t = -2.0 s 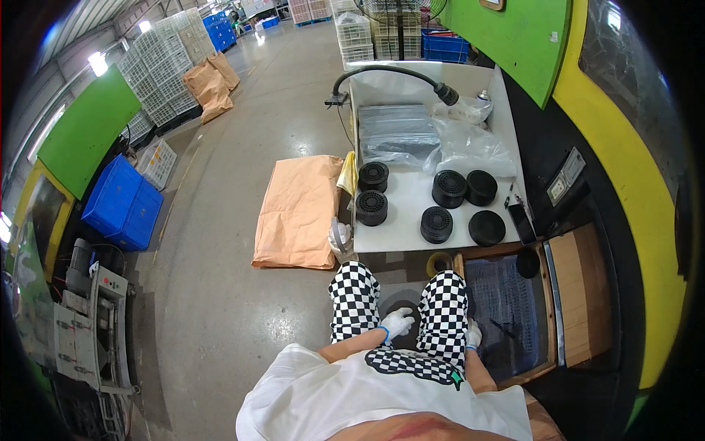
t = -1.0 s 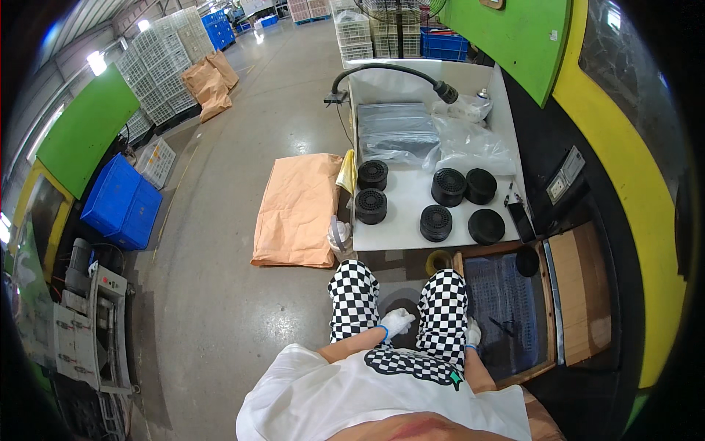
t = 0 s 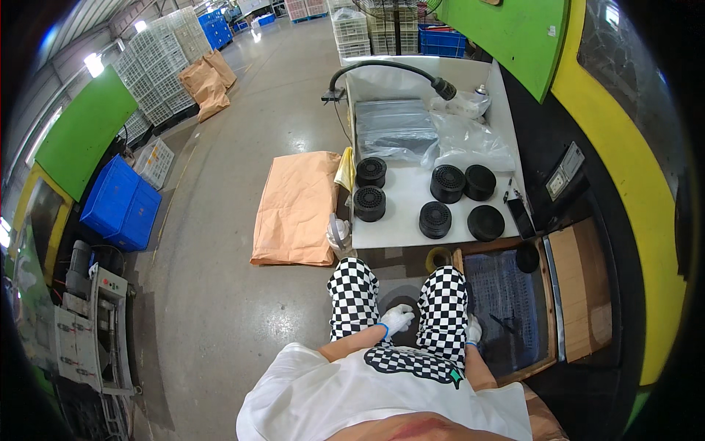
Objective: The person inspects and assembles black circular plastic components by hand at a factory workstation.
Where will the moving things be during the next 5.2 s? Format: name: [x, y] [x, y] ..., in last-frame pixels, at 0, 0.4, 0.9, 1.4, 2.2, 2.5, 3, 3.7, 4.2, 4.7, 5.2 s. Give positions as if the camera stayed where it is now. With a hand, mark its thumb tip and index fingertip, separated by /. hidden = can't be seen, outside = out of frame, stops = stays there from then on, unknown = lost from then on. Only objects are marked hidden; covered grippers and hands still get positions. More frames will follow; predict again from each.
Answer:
black perforated plastic disc: hidden hidden hidden [482, 346] [484, 337] [491, 316] [461, 265] [451, 276] [443, 273] stops
black perforated plastic disc: hidden hidden hidden [492, 301] [492, 301] [489, 311] [461, 263] [451, 274] [453, 273] [457, 275] [464, 279]
black plastic sprue: hidden hidden hidden [499, 321] [499, 321] [499, 295] [482, 281] [478, 286] [484, 282] [478, 288] hidden
left hand: [413, 315]/[410, 310] [412, 314]/[409, 317] [409, 314]/[408, 311] [406, 315]/[406, 311] [406, 314]/[406, 314] [428, 301]/[431, 288] [460, 270]/[463, 265] [448, 269]/[452, 265] [440, 269]/[442, 264] [440, 265]/[444, 259] [451, 278]/[451, 271]
right hand: [467, 316]/[465, 318] [464, 318]/[465, 315] [463, 320]/[463, 317] [459, 317]/[461, 316] [480, 339]/[499, 338] [502, 314]/[503, 313] [481, 289]/[489, 276] [494, 284]/[491, 281] [494, 276]/[503, 267] [485, 284]/[479, 285] [491, 279]/[490, 275]

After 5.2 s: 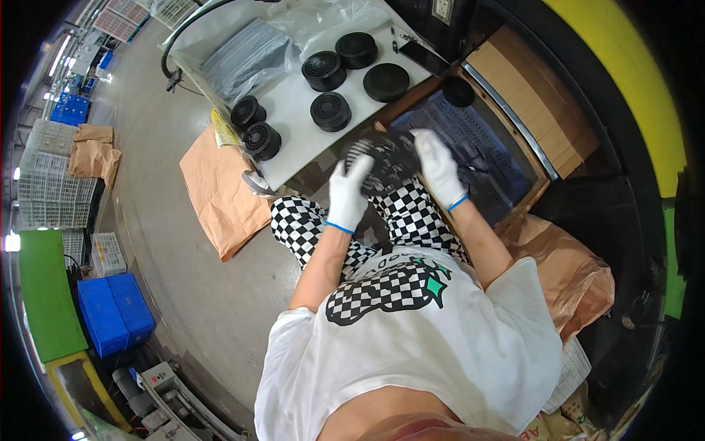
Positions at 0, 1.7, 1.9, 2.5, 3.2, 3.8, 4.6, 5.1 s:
black perforated plastic disc: [371, 165] [354, 204] [367, 199] [357, 135] [331, 112] stops
black perforated plastic disc: [395, 155] [361, 199] [378, 196] [381, 118] [389, 83] stops
left hand: [377, 164]/[375, 155] [355, 166]/[345, 191] [350, 158]/[362, 166] [337, 115]/[340, 117] [311, 136]/[307, 133] [367, 220]/[368, 219] [370, 223]/[370, 223] [371, 224]/[372, 224]
right hand: [421, 142]/[419, 136] [381, 173]/[373, 175] [396, 150]/[360, 172] [401, 96]/[402, 105] [470, 123]/[473, 121] [432, 169]/[430, 164] [476, 168]/[475, 157] [495, 176]/[498, 166]

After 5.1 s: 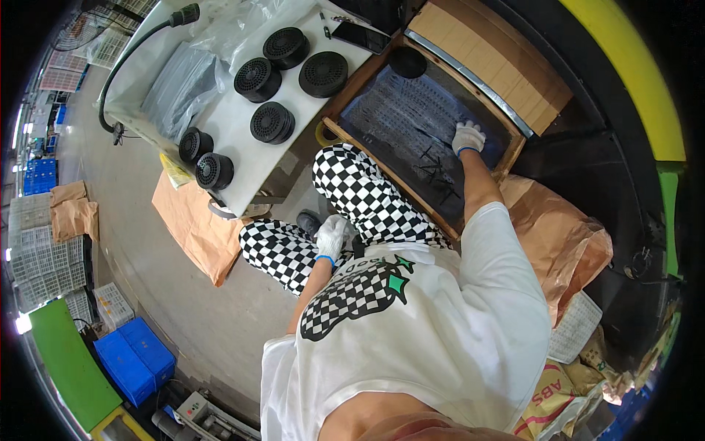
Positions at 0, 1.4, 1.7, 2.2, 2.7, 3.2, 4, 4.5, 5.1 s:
left hand: [343, 219]/[344, 218] [352, 215]/[354, 215] stops
right hand: [462, 140]/[464, 128] [417, 175]/[428, 180] [403, 168]/[407, 162] stops

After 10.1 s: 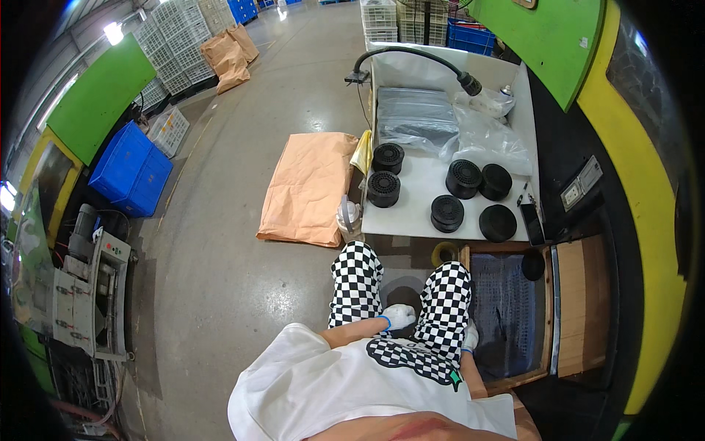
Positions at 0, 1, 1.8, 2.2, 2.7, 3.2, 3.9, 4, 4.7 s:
black perforated plastic disc: hidden hidden hidden hidden [470, 335] [471, 322] [470, 285] [468, 284] [459, 286]
black perforated plastic disc: hidden hidden hidden hidden [496, 315] [502, 292] [514, 290] [515, 281] [466, 286]
right hand: [466, 319]/[464, 323] [464, 321]/[465, 323] [462, 322]/[465, 321] [458, 322]/[461, 323] [452, 318]/[458, 319] [491, 331]/[481, 319] [478, 293]/[477, 290] [490, 296]/[494, 292] [480, 297]/[482, 294]

